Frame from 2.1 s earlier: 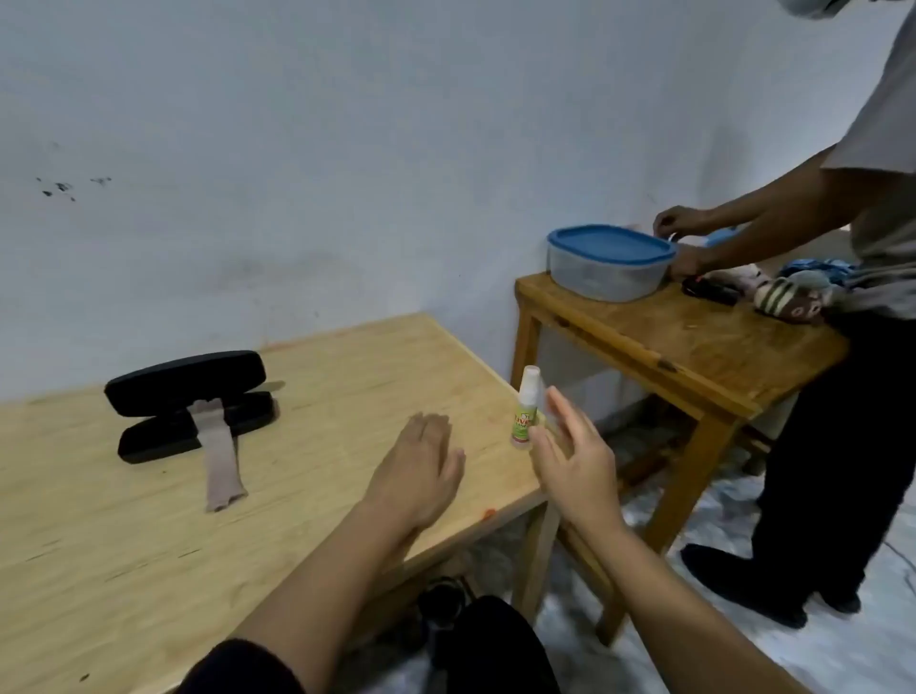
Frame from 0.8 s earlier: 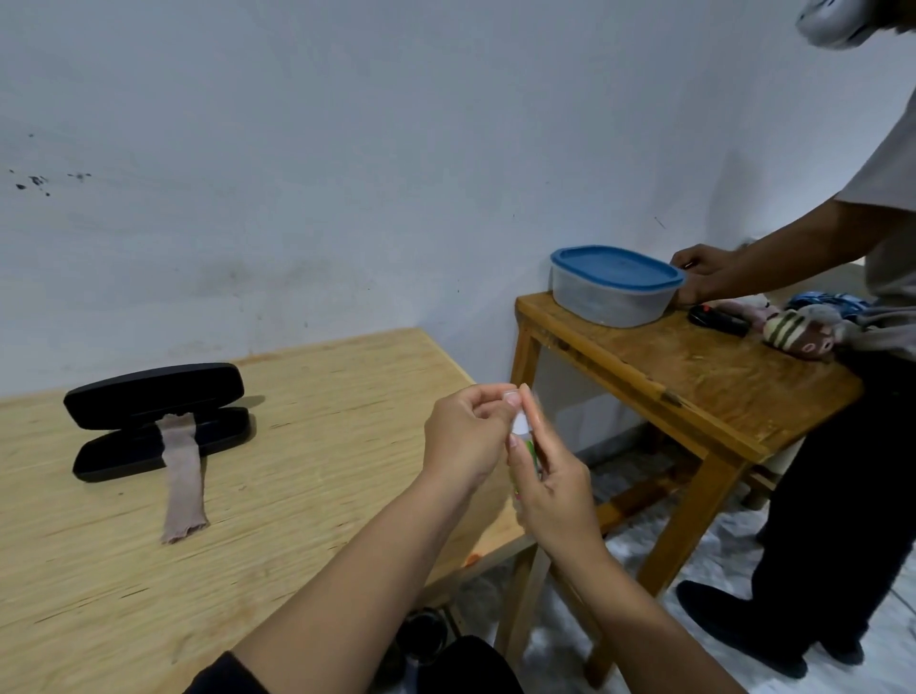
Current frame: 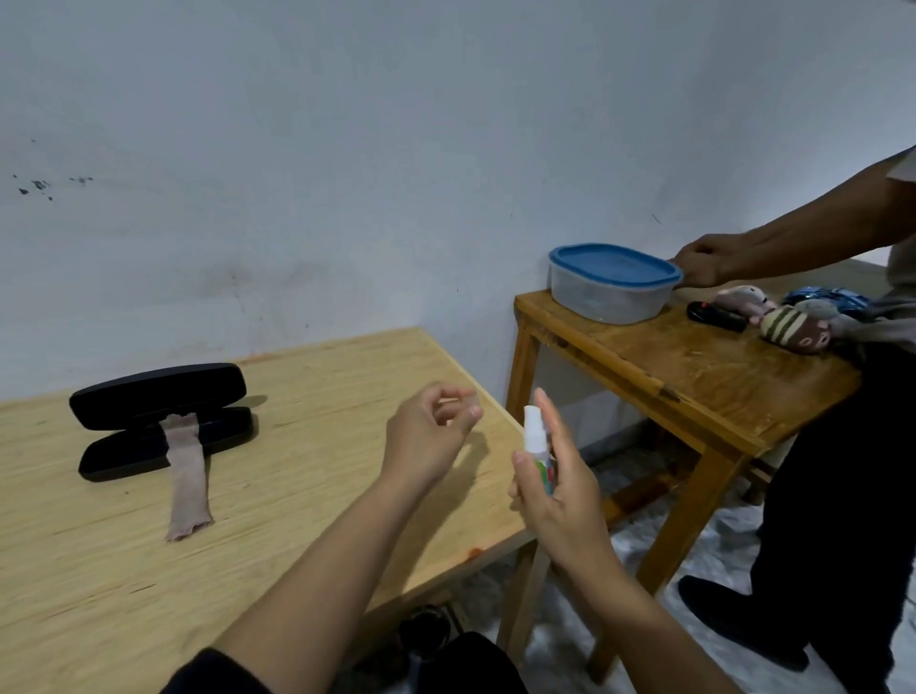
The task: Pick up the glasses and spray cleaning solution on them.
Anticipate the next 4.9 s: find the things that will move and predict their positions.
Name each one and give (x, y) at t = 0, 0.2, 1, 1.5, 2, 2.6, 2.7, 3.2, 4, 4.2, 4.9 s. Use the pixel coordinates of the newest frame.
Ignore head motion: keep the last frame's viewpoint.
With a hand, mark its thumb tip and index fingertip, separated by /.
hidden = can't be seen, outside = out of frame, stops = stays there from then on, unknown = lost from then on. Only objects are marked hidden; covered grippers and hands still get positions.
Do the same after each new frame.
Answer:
small spray bottle with green label: (540, 454) (548, 452) (526, 444) (431, 424) (176, 445) outside outside outside outside outside outside
clear plastic bottle cap: (471, 406) (469, 443) (462, 460) (356, 547) stops
left hand: (481, 408)/(477, 395) (475, 441)/(473, 429) (465, 447)/(452, 426) (335, 410)/(313, 405) outside outside outside outside outside outside outside
right hand: (511, 445)/(535, 385) (525, 444)/(543, 386) (502, 438)/(509, 388) (407, 417)/(406, 363) (140, 449)/(125, 377) outside outside outside outside outside outside

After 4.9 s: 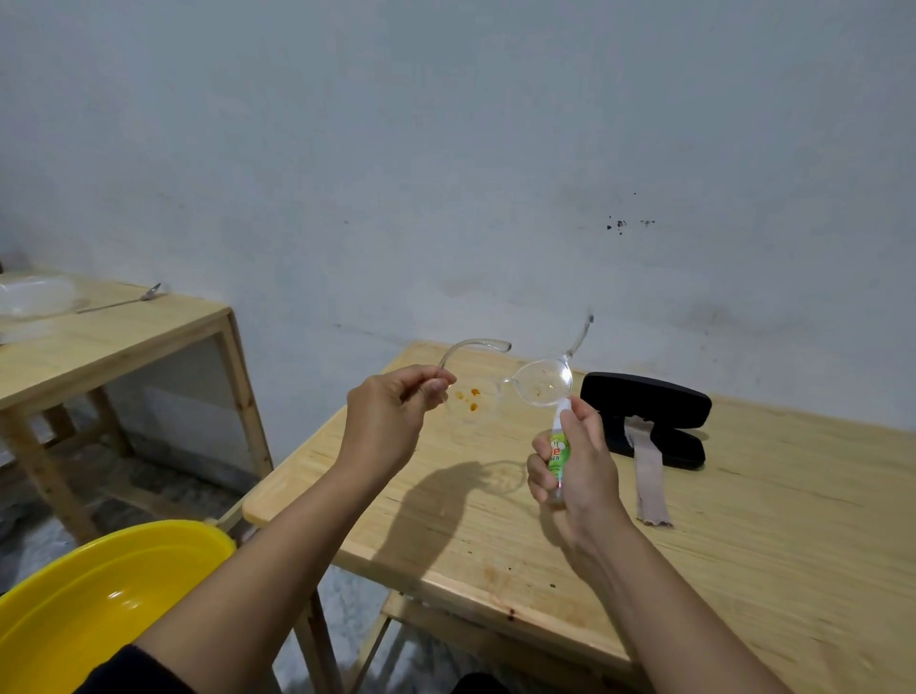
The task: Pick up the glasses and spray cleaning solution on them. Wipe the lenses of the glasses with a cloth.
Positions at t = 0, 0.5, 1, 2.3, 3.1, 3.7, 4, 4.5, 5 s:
small spray bottle with green label: (560, 451) (522, 469) (750, 465) outside outside stops
clear-framed glasses: (505, 384) (519, 387) (593, 381) (805, 445) (616, 392) (487, 400) (492, 403) (504, 407) (517, 419)
pinkish-beige cleaning cloth: (648, 471) (648, 471) (648, 471) (648, 471) (648, 471) (647, 489) (649, 490) (651, 483) (640, 479)
left hand: (439, 376)/(455, 377) (458, 378)/(475, 379) (531, 375)/(546, 376) (761, 427)/(769, 426) (565, 381)/(574, 379) (436, 388)/(445, 387) (444, 391)/(451, 389) (458, 393)/(464, 391) (473, 402)/(480, 401)
right hand: (562, 408)/(555, 394) (515, 430)/(509, 410) (765, 441)/(774, 405) outside (811, 505)/(828, 464) (632, 434)/(627, 419) (626, 433)/(616, 436) (646, 448)/(622, 430) (643, 468)/(646, 476)

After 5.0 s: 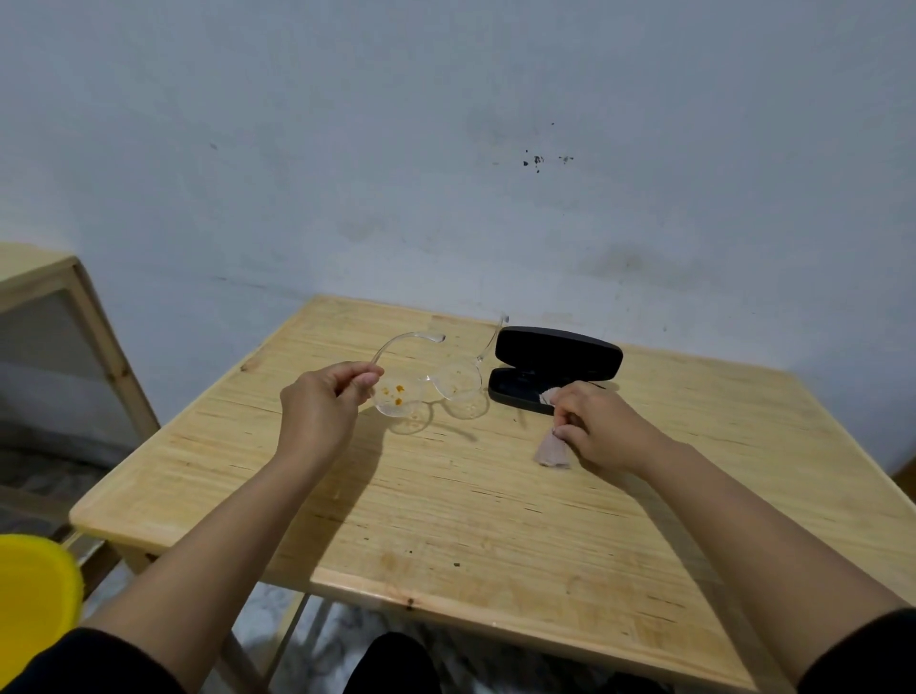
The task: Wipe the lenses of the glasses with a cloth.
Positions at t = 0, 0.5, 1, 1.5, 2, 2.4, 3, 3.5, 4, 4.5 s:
clear-framed glasses: (428, 382) (494, 399) (550, 424) (560, 432) (560, 428) (544, 432) (548, 427) (582, 427) (568, 432) (578, 429)
pinkish-beige cleaning cloth: (554, 436) (552, 394) (577, 421) (597, 429) (572, 439) (562, 457) (595, 442) (608, 425) (581, 450) (623, 439)
left hand: (370, 369)/(380, 367) (432, 386)/(444, 382) (480, 410)/(495, 405) (486, 415)/(496, 395) (485, 411)/(497, 395) (473, 397)/(479, 384) (470, 408)/(486, 397) (490, 418)/(520, 407) (482, 401)/(504, 392) (488, 407)/(515, 398)
right hand: (556, 426)/(559, 434) (561, 401)/(556, 411) (606, 429)/(596, 416) (617, 436)/(607, 416) (587, 428)/(571, 435) (575, 452)/(573, 479) (611, 439)/(592, 442) (617, 419)/(624, 406) (595, 448)/(579, 449) (640, 436)/(637, 428)

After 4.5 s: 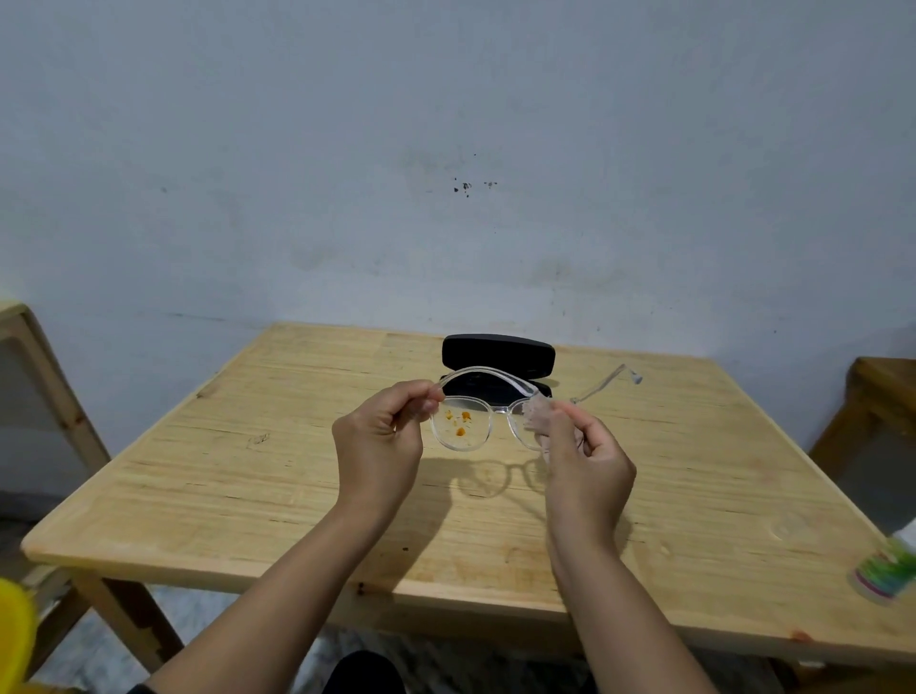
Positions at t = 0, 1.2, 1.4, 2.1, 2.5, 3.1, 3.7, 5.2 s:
clear-framed glasses: (499, 411) (513, 413) (512, 408) (484, 410) (509, 404) (523, 391) (474, 400) (473, 410)
pinkish-beige cleaning cloth: (541, 416) (549, 417) (526, 412) (512, 451) (553, 404) (531, 384) (512, 437) (506, 441)
left hand: (423, 399)/(442, 387) (426, 405)/(446, 389) (428, 400)/(446, 380) (414, 383)/(430, 376) (430, 397)/(452, 388) (441, 394)/(462, 380) (400, 376)/(412, 366) (400, 384)/(414, 372)
right hand: (554, 412)/(549, 404) (535, 404)/(542, 399) (527, 411)/(521, 407) (518, 441)/(510, 447) (563, 397)/(561, 390) (539, 381)/(535, 374) (520, 429)/(508, 434) (499, 429)/(489, 415)

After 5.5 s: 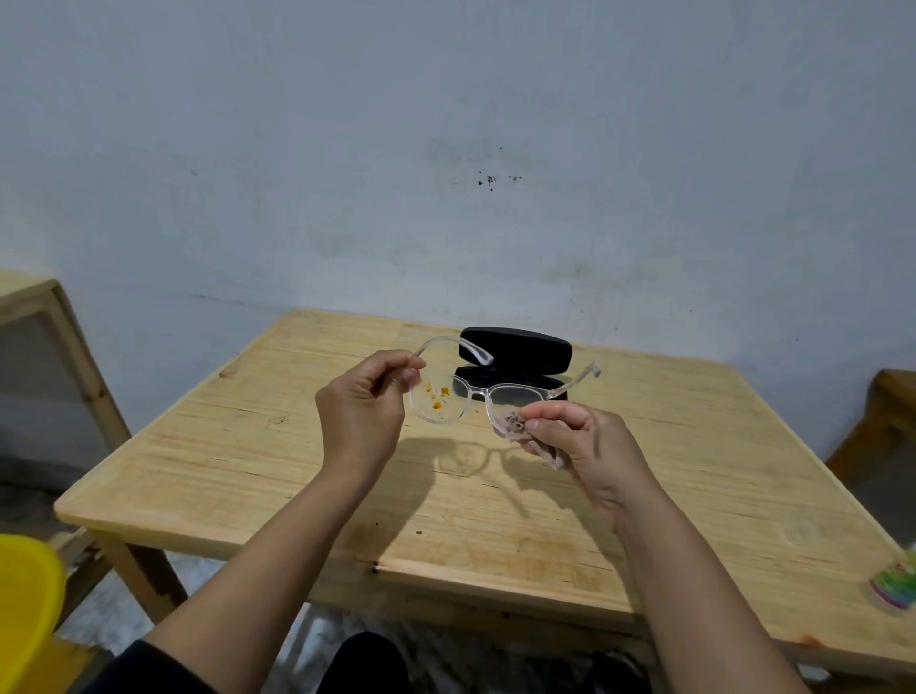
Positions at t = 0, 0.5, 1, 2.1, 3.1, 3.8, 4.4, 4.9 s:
clear-framed glasses: (479, 392) (484, 382) (510, 380) (503, 402) (516, 377) (501, 380) stops
pinkish-beige cleaning cloth: (524, 431) (484, 433) (480, 413) (446, 429) (476, 404) (471, 409) (494, 406) (478, 385)
left hand: (407, 367)/(420, 358) (415, 377)/(426, 366) (438, 395)/(450, 387) (426, 385)/(438, 373) (454, 399)/(463, 392) (431, 383)/(442, 375) (429, 387)/(440, 377) (436, 391)/(447, 383)
right hand: (523, 428)/(517, 416) (481, 428)/(480, 409) (471, 411)/(479, 383) (443, 414)/(430, 411) (486, 394)/(477, 379) (485, 401)/(468, 388) (485, 400)/(502, 392) (490, 390)/(488, 380)

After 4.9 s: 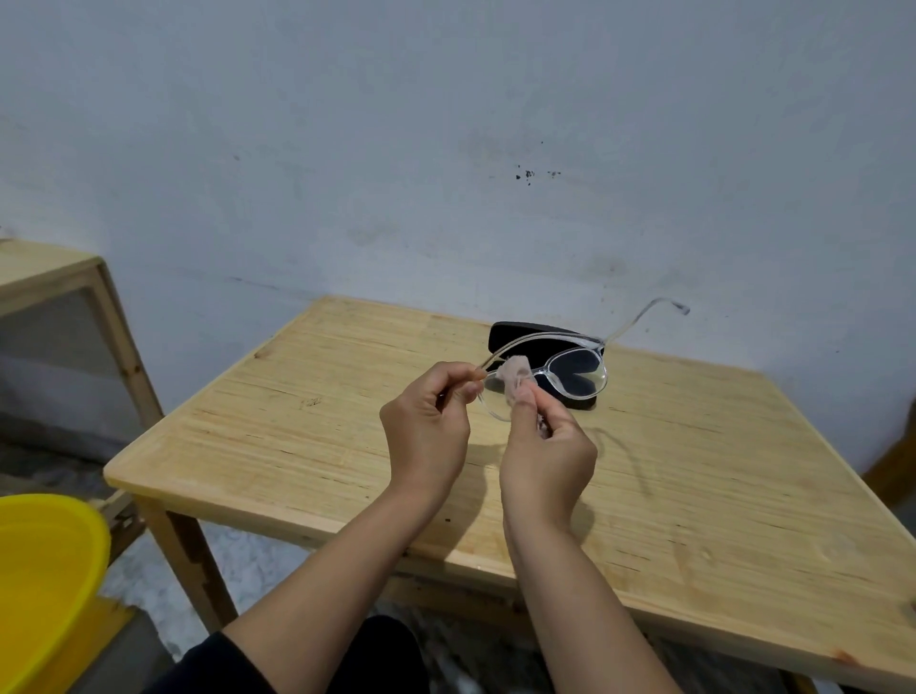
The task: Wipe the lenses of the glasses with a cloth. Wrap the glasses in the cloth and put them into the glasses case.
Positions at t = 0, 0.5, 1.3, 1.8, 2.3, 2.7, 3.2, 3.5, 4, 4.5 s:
clear-framed glasses: (542, 372) (561, 382) (537, 377) (556, 380) (490, 367) (395, 338) (345, 386) stops
pinkish-beige cleaning cloth: (514, 378) (504, 387) (507, 387) (505, 385) (464, 405) (476, 429) (465, 443) (465, 443) (496, 429) (571, 451)
left hand: (471, 381)/(484, 374) (489, 390)/(502, 383) (466, 378)/(476, 372) (487, 387)/(501, 379) (423, 364)/(432, 354) (305, 354)/(315, 341) (260, 388)/(275, 373) (264, 399)/(283, 382) (409, 388)/(414, 372) (568, 416)/(579, 411)
right hand: (527, 384)/(524, 373) (511, 385)/(506, 382) (516, 394)/(505, 390) (506, 390)/(507, 374) (482, 412)/(472, 401) (491, 431)/(477, 419) (478, 445)/(470, 435) (477, 444)/(467, 433) (506, 425)/(496, 414) (589, 440)/(600, 419)

